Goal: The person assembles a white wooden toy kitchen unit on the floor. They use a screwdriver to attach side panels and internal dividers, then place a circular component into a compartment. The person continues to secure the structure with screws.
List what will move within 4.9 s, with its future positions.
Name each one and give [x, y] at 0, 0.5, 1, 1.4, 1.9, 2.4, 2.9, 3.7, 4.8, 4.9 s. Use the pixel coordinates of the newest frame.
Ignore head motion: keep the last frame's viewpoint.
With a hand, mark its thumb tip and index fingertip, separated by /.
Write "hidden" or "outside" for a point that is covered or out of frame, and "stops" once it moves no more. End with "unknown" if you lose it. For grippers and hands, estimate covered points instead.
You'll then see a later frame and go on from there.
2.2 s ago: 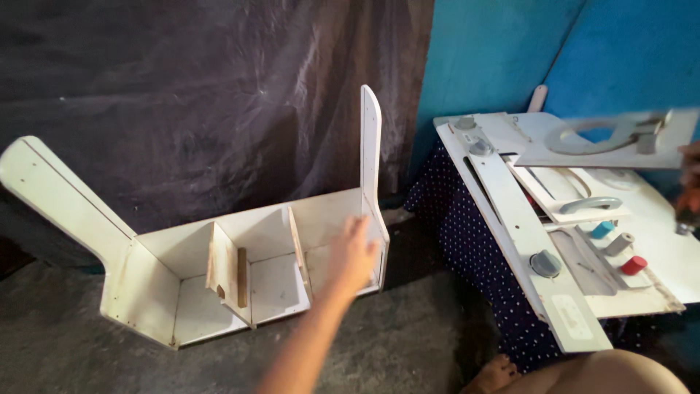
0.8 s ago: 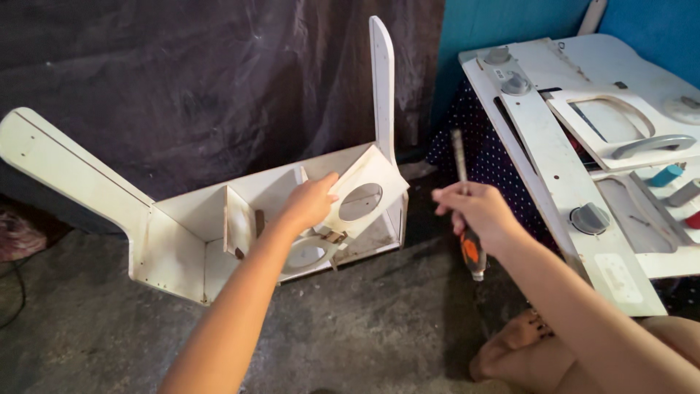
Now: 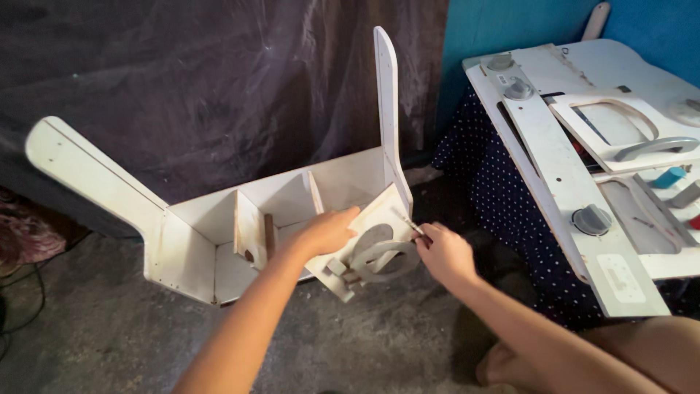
orange and black screwdriver: [424, 236] [445, 251] [464, 238] [455, 228] [461, 236] [458, 236] [425, 190] [402, 180] [393, 208] [393, 211]
square white panel with round gray door: [366, 245] [378, 246] [367, 186] [368, 205] [362, 207] [369, 200] [372, 197] [359, 203] [360, 225] [362, 227]
left hand: [352, 232]/[350, 218] [372, 227]/[372, 217] [359, 191]/[348, 174] [359, 208]/[360, 185] [361, 206]/[363, 180] [370, 199]/[375, 179] [370, 199]/[373, 181] [309, 206]/[311, 215] [344, 221]/[345, 209] [345, 221]/[350, 214]
right hand: [419, 239]/[419, 235] [413, 239]/[427, 227] [434, 217]/[449, 215] [429, 217]/[443, 218] [433, 220]/[442, 224] [430, 224]/[439, 229] [410, 196]/[417, 178] [378, 186]/[381, 172] [374, 212]/[376, 201] [376, 216]/[378, 206]

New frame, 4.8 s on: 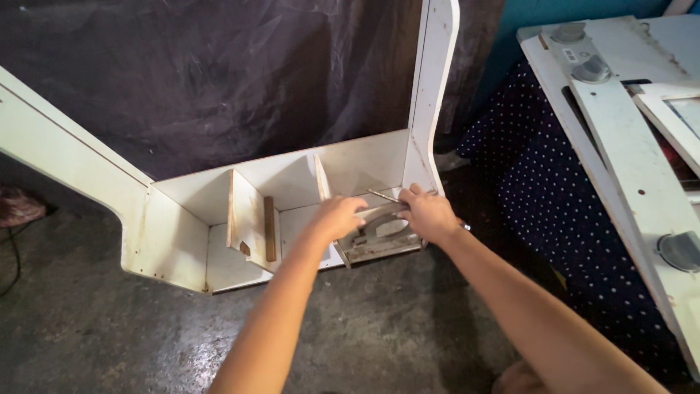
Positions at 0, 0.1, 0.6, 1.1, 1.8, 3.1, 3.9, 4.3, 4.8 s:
orange and black screwdriver: [421, 211] [420, 214] [415, 227] [422, 230] [447, 248] [392, 229] [401, 227] [444, 245] outside
square white panel with round gray door: [381, 228] [382, 229] [384, 237] [387, 238] [389, 241] [384, 242] [375, 242] [391, 239] [391, 239]
left hand: [362, 220]/[364, 206] [362, 220]/[369, 212] [362, 230]/[371, 225] [365, 236]/[372, 230] [372, 236]/[379, 227] [340, 258]/[326, 231] [250, 238]/[248, 239] [247, 240]/[212, 229] [482, 222]/[496, 179]
right hand: [399, 214]/[401, 201] [399, 218]/[403, 206] [401, 229]/[403, 217] [403, 230]/[405, 217] [431, 235]/[439, 222] [375, 231]/[384, 218] [380, 231]/[388, 222] [414, 221]/[416, 222] [611, 189]/[679, 149]

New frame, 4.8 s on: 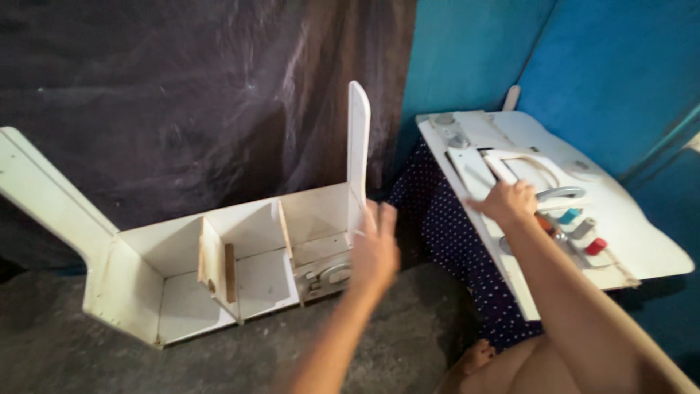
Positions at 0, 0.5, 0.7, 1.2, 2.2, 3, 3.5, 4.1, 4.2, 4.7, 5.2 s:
orange and black screwdriver: [528, 210] [521, 205] [549, 189] [396, 209] [400, 246] [388, 276] [381, 242] [378, 240] [371, 233] [374, 248] [406, 262]
long white panel with gray knobs: [489, 202] [486, 181] [520, 136] [265, 187] [249, 270] [217, 283] [239, 284] [241, 284] [240, 283] [238, 295] [231, 300]
left hand: [384, 234]/[386, 201] [436, 241]/[437, 212] [445, 210]/[441, 180] [271, 195]/[257, 185] [208, 272]/[233, 259] [218, 266]/[206, 291] [238, 276]/[222, 305] [236, 275]/[227, 302] [234, 275]/[227, 302] [232, 284]/[236, 289] [227, 287]/[231, 289]
right hand: [464, 205]/[493, 176] [469, 201]/[499, 192] [494, 167]/[531, 161] [352, 241]/[354, 177] [394, 211]/[389, 224] [379, 257]/[377, 256] [361, 228]/[363, 232] [357, 227]/[361, 233] [356, 227]/[363, 236] [362, 246]/[368, 248] [378, 246]/[381, 259]

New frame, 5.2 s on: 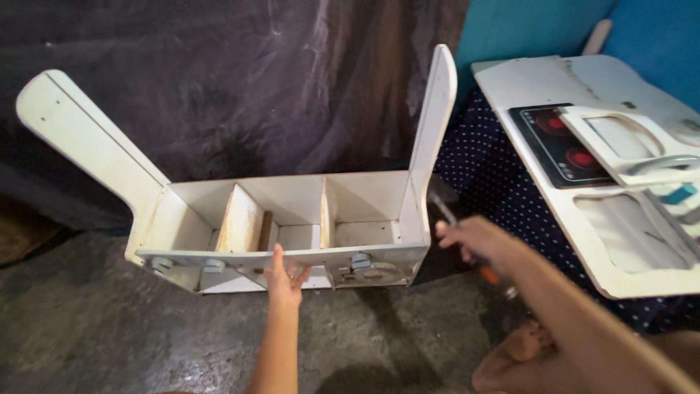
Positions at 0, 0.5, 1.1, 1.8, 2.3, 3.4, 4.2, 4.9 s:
orange and black screwdriver: [472, 250] outside outside [649, 244] [455, 253] [444, 257] stops
long white panel with gray knobs: [281, 260] [293, 259] [279, 255] [279, 259] [263, 267] [281, 264] stops
left hand: [278, 248]/[282, 250] [299, 246]/[289, 236] [277, 238]/[279, 256] [261, 246]/[273, 249] [254, 253]/[264, 261] [273, 250]/[272, 254] [272, 249]/[273, 255] [272, 248]/[280, 253]
right hand: [442, 228]/[442, 241] outside/[694, 159] [669, 246]/[680, 243] [601, 204]/[592, 192] [441, 249]/[441, 246] [429, 242]/[430, 243] stops

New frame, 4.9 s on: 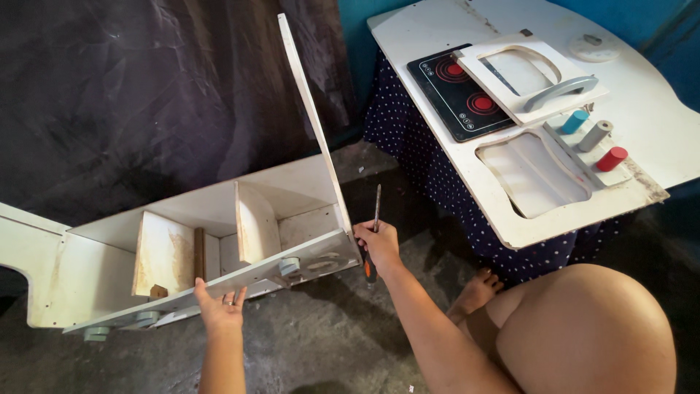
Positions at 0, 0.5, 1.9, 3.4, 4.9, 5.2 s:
orange and black screwdriver: [373, 241] [373, 239] [419, 260] [321, 250] [414, 227] [412, 227]
left hand: [198, 279]/[216, 279] [197, 278]/[211, 279] [202, 275]/[209, 273] [261, 284]/[244, 248] [267, 280]/[255, 243] [268, 280]/[255, 244]
right hand: [356, 228]/[356, 229] [356, 228]/[357, 230] [399, 240]/[406, 245] [299, 256]/[300, 247] [422, 234]/[413, 229] [422, 236]/[413, 230]

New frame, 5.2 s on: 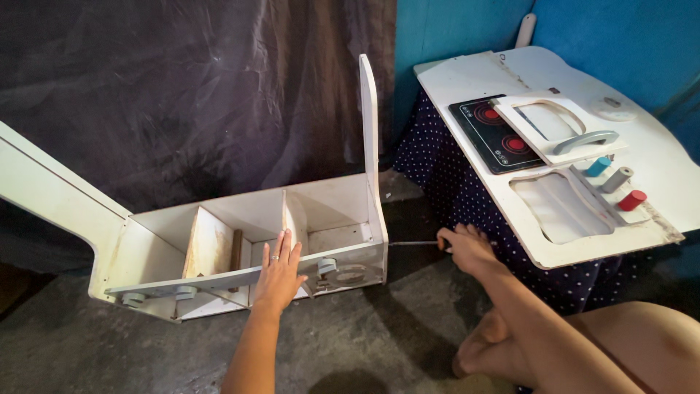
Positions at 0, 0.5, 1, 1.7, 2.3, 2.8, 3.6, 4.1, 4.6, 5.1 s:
left hand: [305, 280]/[298, 244] [306, 280]/[297, 244] [303, 273]/[299, 252] [300, 269]/[296, 258] stops
right hand: [451, 252]/[443, 246] [449, 253]/[441, 246] [449, 246]/[445, 236] [464, 250]/[458, 243] [476, 212]/[470, 221] [468, 236]/[465, 245] [469, 225]/[466, 235] [468, 234]/[467, 242] [465, 222]/[465, 231] [472, 218]/[471, 225]

